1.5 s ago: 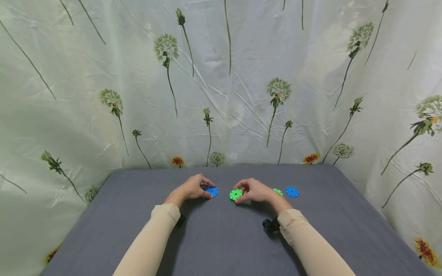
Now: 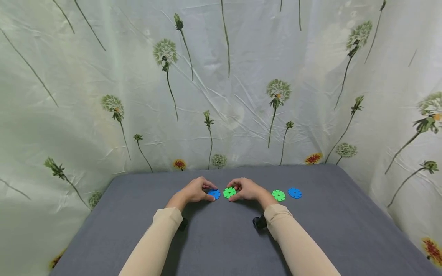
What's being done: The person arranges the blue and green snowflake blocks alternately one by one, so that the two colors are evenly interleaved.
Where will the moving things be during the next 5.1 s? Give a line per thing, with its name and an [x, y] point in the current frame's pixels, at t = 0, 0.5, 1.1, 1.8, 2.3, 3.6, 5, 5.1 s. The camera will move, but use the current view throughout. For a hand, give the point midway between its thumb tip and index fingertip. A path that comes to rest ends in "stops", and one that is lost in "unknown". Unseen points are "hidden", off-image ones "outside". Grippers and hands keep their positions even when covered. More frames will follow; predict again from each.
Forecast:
left hand: [215, 196] [215, 196] [215, 196] [215, 193] [222, 193] [231, 195] stops
right hand: [225, 195] [225, 195] [229, 191] [253, 178] [271, 177] [294, 194] stops

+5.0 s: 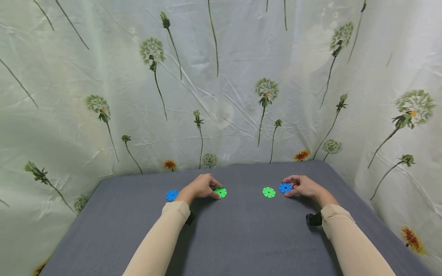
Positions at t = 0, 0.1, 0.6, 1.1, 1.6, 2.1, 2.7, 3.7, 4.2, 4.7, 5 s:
blue snowflake block: [286, 188] [286, 188] [286, 187] [282, 183] [268, 180] [256, 182] [244, 187] [238, 191] stops
right hand: [283, 190] [283, 190] [283, 190] [278, 185] [264, 183] [253, 185] [241, 190] [234, 193] stops

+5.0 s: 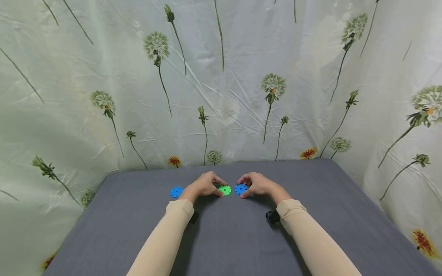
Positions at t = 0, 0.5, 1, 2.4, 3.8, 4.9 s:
left hand: [225, 191] [225, 191] [225, 193] [241, 191] stops
right hand: [237, 192] [238, 192] [245, 191] [273, 192] stops

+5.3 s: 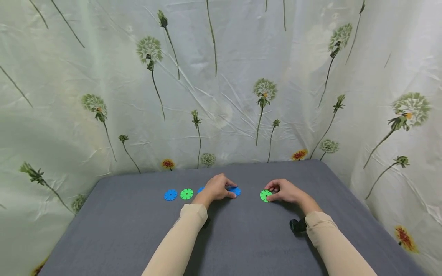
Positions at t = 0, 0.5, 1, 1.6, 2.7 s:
green snowflake block: [266, 195] [268, 194] [267, 194] [266, 193] [251, 187]
right hand: [265, 197] [264, 197] [265, 197] [264, 197] [248, 190]

